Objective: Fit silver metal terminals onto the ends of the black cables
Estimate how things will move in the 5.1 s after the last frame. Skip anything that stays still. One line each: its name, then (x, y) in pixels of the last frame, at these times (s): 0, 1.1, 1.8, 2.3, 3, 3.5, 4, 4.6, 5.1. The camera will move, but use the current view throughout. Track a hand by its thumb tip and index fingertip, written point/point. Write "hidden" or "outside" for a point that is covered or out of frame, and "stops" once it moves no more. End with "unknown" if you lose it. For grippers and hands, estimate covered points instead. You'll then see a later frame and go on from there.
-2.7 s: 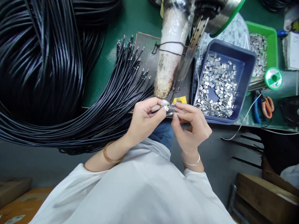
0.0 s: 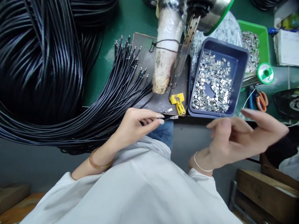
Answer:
black cable: (156, 118) (156, 112) (155, 110) (153, 124) hidden hidden hidden hidden hidden
black cable: hidden hidden hidden (160, 114) (160, 114) (155, 114) (156, 112) (158, 115) (154, 110)
silver metal terminal: (174, 117) (169, 108) (168, 106) (167, 121) hidden hidden hidden hidden hidden
silver metal terminal: hidden hidden hidden hidden hidden hidden (199, 102) (171, 109) (180, 109)
silver solder wire: (244, 106) (237, 120) (234, 116) (239, 107) (245, 105) (245, 106) (241, 122) (239, 121) (237, 120)
left hand: (163, 122)/(164, 120) (162, 110)/(167, 108) (162, 107)/(166, 104) (160, 125)/(164, 123) (149, 102)/(150, 104) (165, 119)/(167, 115) (169, 115)/(166, 117) (167, 114)/(168, 116) (169, 110)/(164, 112)
right hand: (216, 117)/(231, 109) (173, 113)/(174, 113) (172, 110)/(173, 112) (183, 116)/(185, 116) (211, 88)/(212, 90) (212, 88)/(212, 90) (209, 95)/(208, 99) (173, 112)/(171, 112) (182, 115)/(183, 114)

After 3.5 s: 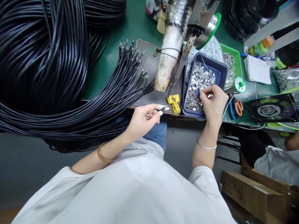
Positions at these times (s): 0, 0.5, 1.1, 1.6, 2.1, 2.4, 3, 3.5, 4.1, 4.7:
black cable: (153, 112) (155, 109) (156, 113) (153, 108) (152, 107) (153, 105) (152, 102) (153, 105) stops
silver metal terminal: hidden (192, 102) (169, 106) (178, 105) (169, 104) (168, 104) stops
silver solder wire: (227, 108) (225, 118) (223, 115) (221, 113) (221, 114) (221, 114) (220, 110) (220, 110) (220, 107) (220, 107)
left hand: (164, 115)/(165, 112) (168, 110)/(165, 113) (166, 110)/(167, 112) (168, 106)/(164, 109) (166, 105)/(164, 109) (169, 105)/(166, 106) (167, 98)/(166, 102) (167, 102)/(168, 104) (166, 100)/(165, 103) (167, 101)/(165, 103)
right hand: (202, 93)/(202, 94) (200, 96)/(199, 99) (171, 109)/(170, 108) (179, 111)/(180, 109) (172, 111)/(173, 112) (169, 110)/(170, 112) (170, 106)/(170, 105) (169, 107)/(170, 107) (169, 106)/(170, 104) (169, 106)/(169, 104)

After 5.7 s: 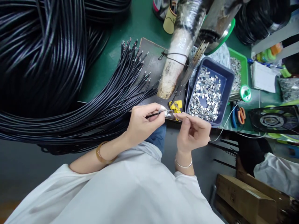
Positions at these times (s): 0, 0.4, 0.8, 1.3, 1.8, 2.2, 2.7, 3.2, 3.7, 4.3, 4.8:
black cable: (154, 114) (156, 116) (156, 111) (156, 111) (155, 129) hidden hidden hidden hidden hidden hidden
black cable: hidden hidden hidden hidden (156, 119) (156, 119) (156, 119) (154, 117) (153, 117) (153, 116) (152, 111)
silver metal terminal: (171, 113) (169, 114) (170, 111) (169, 111) (167, 133) hidden hidden hidden hidden hidden hidden
silver metal terminal: hidden hidden hidden hidden hidden hidden hidden (171, 117) (171, 117) (182, 112) (173, 112)
silver solder wire: (225, 124) (225, 124) (226, 124) (226, 122) (229, 119) (233, 112) (225, 129) (231, 135) (230, 132) (228, 130) (227, 126)
left hand: (164, 114)/(165, 116) (165, 115)/(164, 118) (167, 110)/(167, 112) (167, 110)/(169, 110) (162, 130)/(164, 133) (143, 93)/(145, 90) (152, 110)/(152, 101) (173, 124)/(168, 123) (170, 122)/(169, 124) (171, 118)/(169, 116) (171, 114)/(168, 115)
right hand: (184, 120)/(188, 116) (172, 119)/(173, 119) (172, 114)/(174, 113) (171, 115)/(173, 116) (194, 125)/(194, 123) (206, 99)/(207, 102) (208, 101)/(209, 104) (175, 119)/(174, 118) (174, 120)/(172, 119) (188, 119)/(188, 116) (177, 118)/(178, 119)

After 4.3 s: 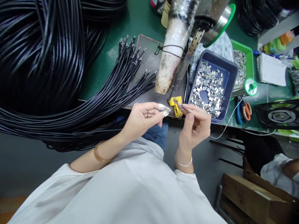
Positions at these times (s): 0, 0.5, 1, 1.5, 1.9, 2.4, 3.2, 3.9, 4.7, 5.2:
black cable: (153, 113) (152, 109) (153, 106) (152, 108) (152, 108) (152, 109) (151, 109) (152, 109) (153, 109) (153, 113)
silver metal terminal: (180, 107) (170, 107) (168, 103) (168, 103) (168, 103) (167, 106) (167, 104) (167, 103) (168, 103) (169, 108)
silver solder wire: (228, 123) (227, 120) (226, 117) stops
left hand: (168, 114)/(167, 112) (168, 109)/(166, 110) (170, 105)/(168, 106) (169, 105)/(168, 105) (167, 104)/(168, 105) (166, 105)/(167, 107) (168, 107)/(168, 105) (166, 103)/(166, 106) (166, 105)/(166, 106) (167, 109)/(167, 110)
right hand: (186, 114)/(185, 111) (176, 114)/(176, 114) (171, 111)/(172, 110) (171, 109)/(172, 108) (170, 109)/(171, 108) (170, 108)/(170, 107) (171, 111)/(172, 111) (170, 108)/(169, 106) (170, 108)/(170, 110) (172, 108)/(173, 108)

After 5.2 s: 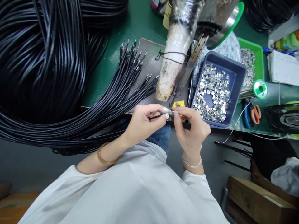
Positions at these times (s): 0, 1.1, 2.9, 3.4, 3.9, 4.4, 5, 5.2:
black cable: (156, 116) (152, 116) (145, 136) hidden hidden hidden hidden hidden
silver metal terminal: (171, 114) (170, 116) (156, 137) hidden hidden hidden hidden hidden
silver metal terminal: hidden hidden hidden hidden hidden hidden (200, 116) (179, 120)
silver solder wire: (235, 126) (235, 124) (245, 112) (241, 125) (243, 131) (241, 128) (249, 135) (237, 138)
left hand: (169, 116)/(170, 117) (167, 116)/(164, 118) (151, 138)/(155, 138) (147, 103)/(149, 97) unknown
right hand: (175, 115)/(175, 115) (193, 125)/(204, 119) (216, 128)/(228, 126) (215, 98)/(213, 100) (209, 100)/(209, 104) (201, 95)/(212, 101) (202, 121)/(201, 123) (182, 125)/(182, 125)

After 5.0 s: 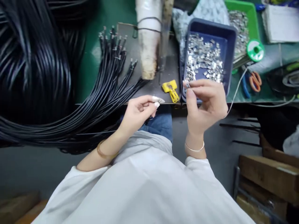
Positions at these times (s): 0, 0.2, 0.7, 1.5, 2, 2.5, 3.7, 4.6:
black cable: (146, 106) (144, 105) (146, 104) (148, 105) (146, 100) (145, 97) (144, 96) (144, 92)
silver metal terminal: (187, 85) (168, 95) (162, 98) (164, 101) (162, 99) (160, 96) (165, 92) (158, 88)
silver solder wire: (237, 90) (226, 96) (225, 97) (224, 96) (220, 94) (222, 92) (221, 91) (221, 90)
left hand: (164, 105)/(161, 103) (165, 104)/(160, 104) (165, 105)/(160, 103) (164, 103)/(163, 106) (161, 100)/(159, 101) (160, 95)/(161, 97) (160, 95)/(158, 97) (158, 90)/(158, 91)
right hand: (190, 91)/(190, 93) (173, 100)/(172, 100) (165, 102)/(163, 100) (168, 102)/(167, 103) (168, 103)/(167, 102) (164, 102)/(164, 102) (169, 98)/(169, 96) (164, 93)/(162, 93)

